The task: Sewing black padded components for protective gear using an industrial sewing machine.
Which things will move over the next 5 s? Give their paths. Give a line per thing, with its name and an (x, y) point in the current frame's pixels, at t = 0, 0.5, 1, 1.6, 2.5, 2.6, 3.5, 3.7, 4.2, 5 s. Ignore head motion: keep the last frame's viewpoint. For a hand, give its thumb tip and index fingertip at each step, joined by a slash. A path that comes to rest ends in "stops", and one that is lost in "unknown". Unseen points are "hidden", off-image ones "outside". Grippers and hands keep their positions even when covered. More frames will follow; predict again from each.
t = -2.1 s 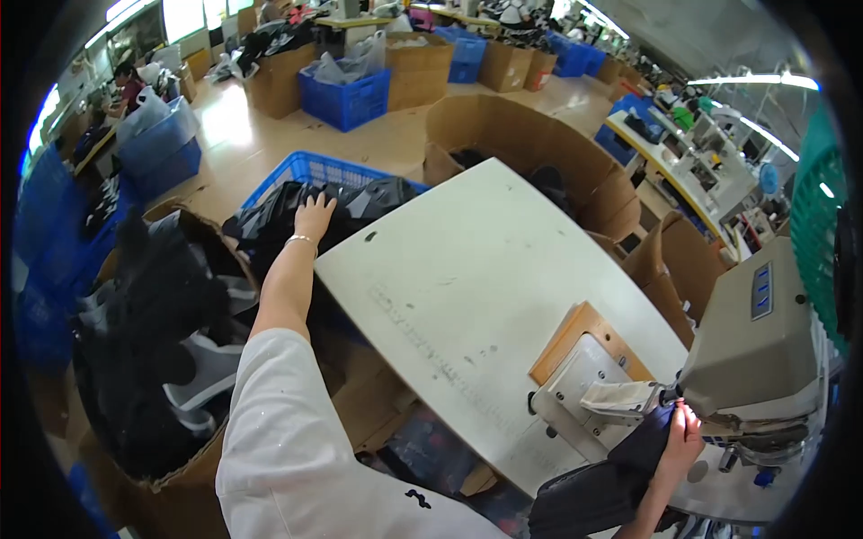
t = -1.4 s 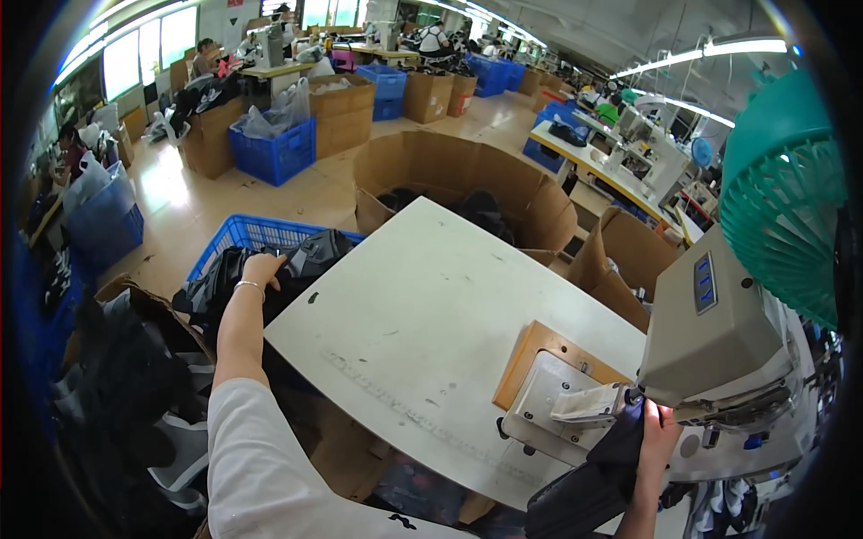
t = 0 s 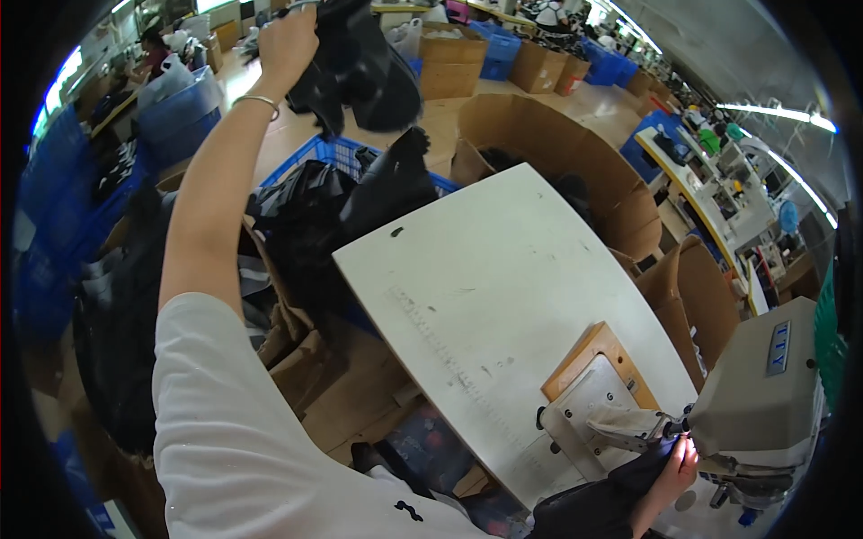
black fabric piece with ribbed edge: (610, 499) (612, 492) (605, 500) (599, 496) (593, 514) (594, 514) (592, 515) (593, 515) (593, 512) (593, 507)
black molded padded panel: hidden hidden hidden (527, 381) (560, 455) (568, 450) (574, 459) (578, 460) (572, 454) (565, 450)
stack of black molded panels: (353, 70) (303, 214) (307, 219) (339, 235) (450, 291) stops
left hand: (314, 21)/(306, 14) (369, 271)/(366, 258) (395, 201)/(386, 165) (627, 298)/(624, 258) (644, 391)/(633, 384) (651, 385)/(642, 377) (653, 391)/(653, 379) (656, 396)/(657, 384) (648, 393)/(649, 382) (644, 386)/(643, 378)
right hand: (681, 444)/(679, 437) (681, 438)/(681, 427) (682, 442)/(681, 432) (667, 441)/(677, 428) (646, 447)/(656, 437) stops

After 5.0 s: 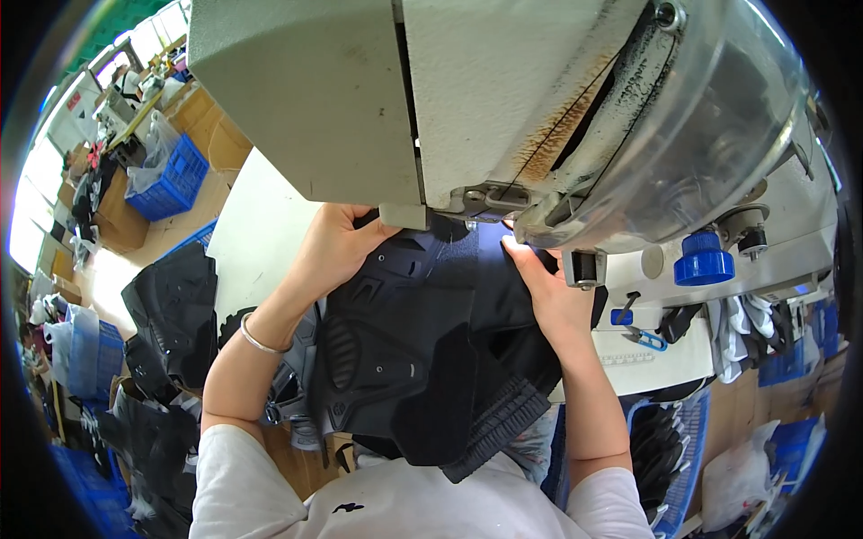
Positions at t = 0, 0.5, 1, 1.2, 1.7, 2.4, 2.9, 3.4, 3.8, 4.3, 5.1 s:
black fabric piece with ribbed edge: (514, 364) (513, 354) (518, 350) (520, 351) (515, 349) (522, 339) (523, 329) (528, 320) (532, 310) (531, 302) (541, 297)
black molded padded panel: (380, 344) (383, 343) (386, 338) (385, 342) (366, 332) (381, 337) (379, 329) (376, 317) stops
left hand: (402, 217)/(407, 207) (405, 216)/(407, 209) (408, 212)/(409, 213) (406, 213)/(409, 218) (409, 202)/(419, 219) (402, 203)/(414, 208) (402, 199)/(409, 194) (411, 189)/(413, 177) (411, 185)/(413, 168) (406, 181)/(412, 164) (330, 235)/(325, 255)
right hand: (513, 255)/(519, 235) (516, 250)/(519, 237) (519, 245)/(524, 233) (523, 250)/(526, 237) (522, 244)/(530, 228) (521, 246)/(528, 228) (514, 237)/(530, 217) (531, 235)/(543, 237) (523, 234)/(537, 223) (531, 215)/(532, 203) (565, 353)/(589, 324)

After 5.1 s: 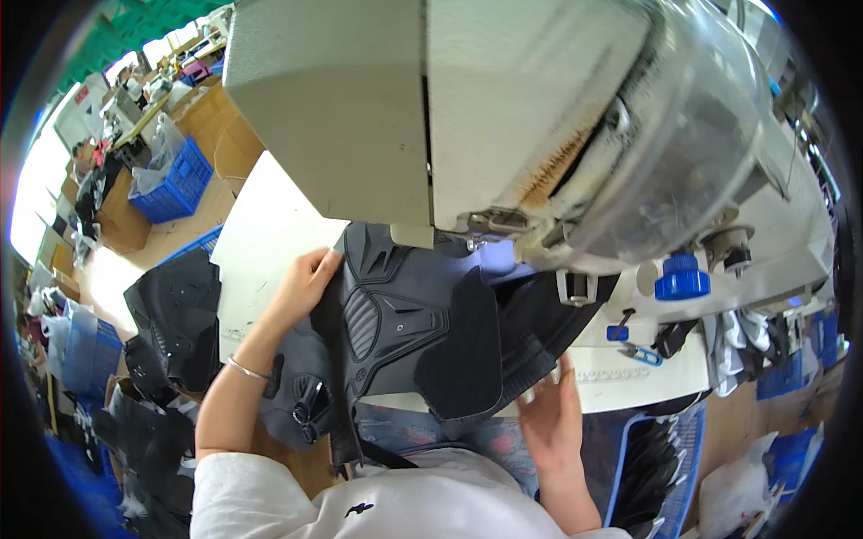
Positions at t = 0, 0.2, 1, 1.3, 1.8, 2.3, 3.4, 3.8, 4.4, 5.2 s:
black fabric piece with ribbed edge: (539, 313) (553, 315) (567, 327) (556, 321) (553, 314) (548, 318) (561, 303) stops
black molded padded panel: (382, 323) (364, 318) (371, 308) (365, 304) (362, 305) (358, 297) (351, 309) (343, 299) (360, 287) (336, 274)
left hand: (337, 249)/(332, 268) (304, 221)/(284, 257) (427, 385)/(426, 366) (459, 373)/(458, 333) (410, 348)/(412, 314) (423, 369)/(427, 334) (444, 361)/(450, 338) (452, 346)/(455, 329) (440, 346)/(452, 318) (433, 342)/(453, 324)
right hand: (562, 366)/(586, 339) (518, 361)/(529, 321) (527, 368)/(545, 339) (522, 360)/(552, 333) (485, 347)/(499, 324) (488, 362)/(504, 335) (522, 347)/(538, 314) (516, 333)/(528, 308) (500, 335)/(517, 311) (488, 327)/(501, 312)

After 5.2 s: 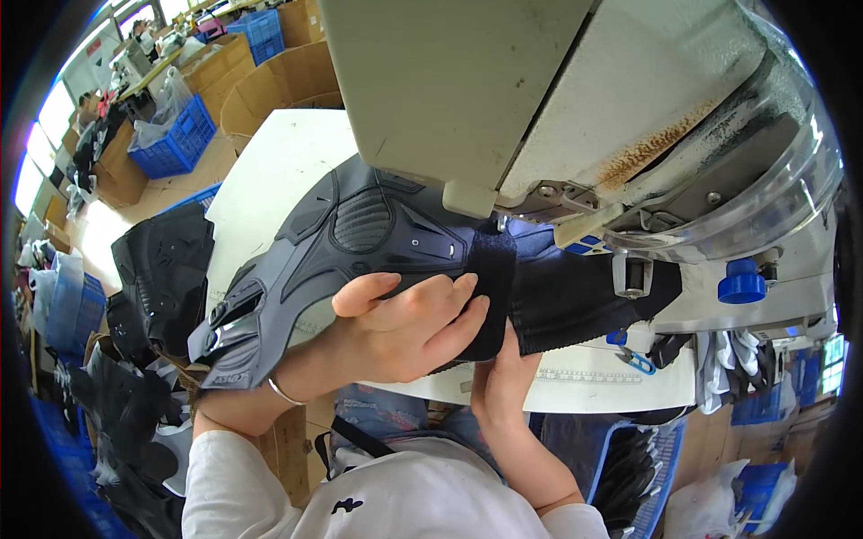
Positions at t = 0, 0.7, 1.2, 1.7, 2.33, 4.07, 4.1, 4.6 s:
black fabric piece with ribbed edge: (573, 296) (543, 303) (552, 308) (587, 316) (593, 306) (510, 311) (509, 311) (530, 303)
black molded padded panel: (348, 240) (353, 207) (364, 217) (371, 219) (366, 220) stops
left hand: (444, 325)/(469, 307) (453, 246)/(450, 229) (448, 302)/(469, 274) (463, 303)/(481, 273) stops
right hand: (498, 315)/(511, 301) (465, 310)/(477, 292) (466, 392)/(466, 380) (503, 227)/(522, 229) (513, 264)/(527, 260) (523, 239)/(544, 230) (527, 241)/(547, 232) (532, 253)/(536, 242)

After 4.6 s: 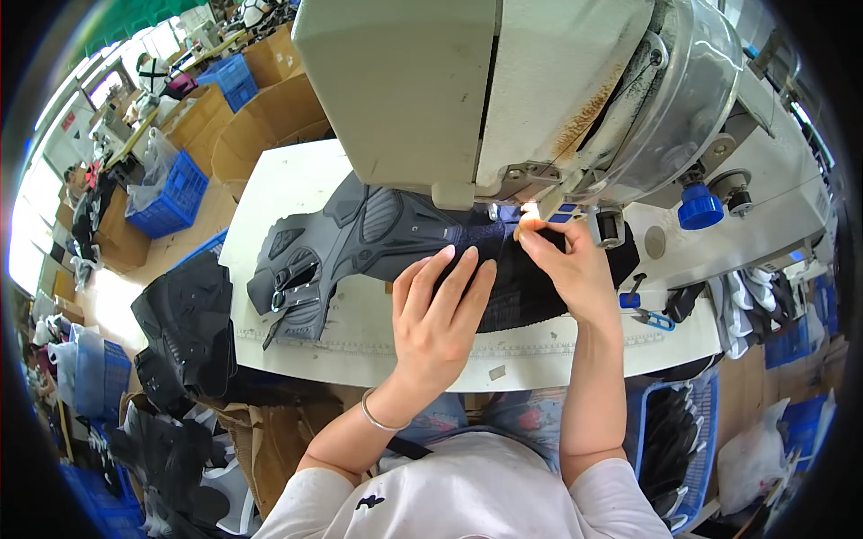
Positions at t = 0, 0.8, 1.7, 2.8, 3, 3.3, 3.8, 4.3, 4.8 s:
black fabric piece with ribbed edge: (531, 280) (559, 260) (558, 268) (559, 268) (556, 269) (557, 268) (558, 266) (559, 265) (550, 272)
black molded padded panel: (366, 236) (364, 233) (370, 264) (376, 279) stops
right hand: (524, 235)/(527, 225) (502, 331)/(506, 320) (817, 249)/(809, 239) (825, 243)/(815, 236) (825, 250)/(815, 238) (821, 248)/(820, 242) (821, 250)/(811, 241) (817, 251)/(808, 244) (562, 305)/(515, 289)

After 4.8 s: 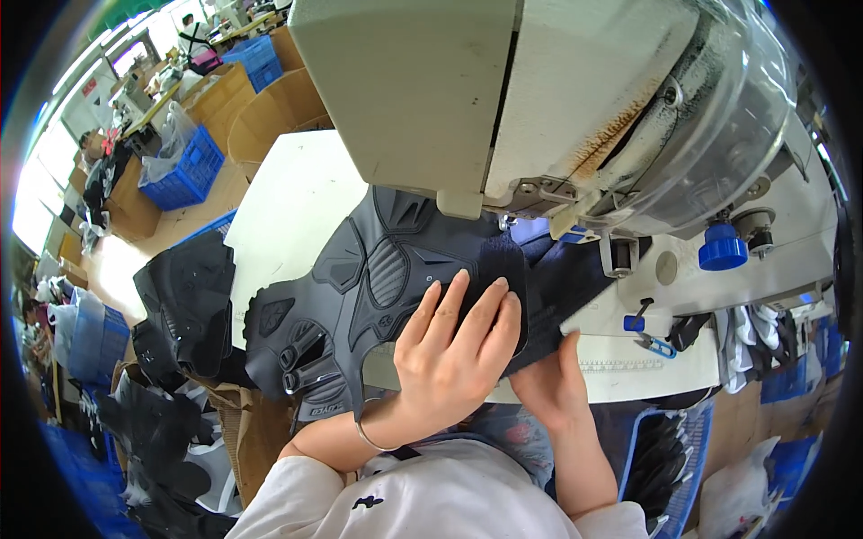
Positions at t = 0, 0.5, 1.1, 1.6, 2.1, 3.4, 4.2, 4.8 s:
black fabric piece with ribbed edge: (560, 290) (562, 283) (568, 277) (583, 290) (577, 291) (549, 301) (552, 297) (545, 296)
black molded padded panel: (378, 283) (384, 281) (388, 280) (382, 279) (381, 267) (369, 213) (371, 210) (390, 225)
left hand: (497, 317)/(506, 295) (489, 325)/(493, 314) (484, 329)/(502, 296) (493, 321)/(500, 307) (495, 306)/(503, 293) (455, 278)/(478, 254) (454, 266)/(471, 245) (364, 298)/(355, 256)
right hand: (568, 325)/(521, 303) (525, 325)/(501, 305) (530, 319)/(486, 294) (555, 335)/(530, 306) (545, 327)/(509, 300) (491, 326)/(463, 303) (493, 318)/(466, 297) (493, 317)/(468, 295)

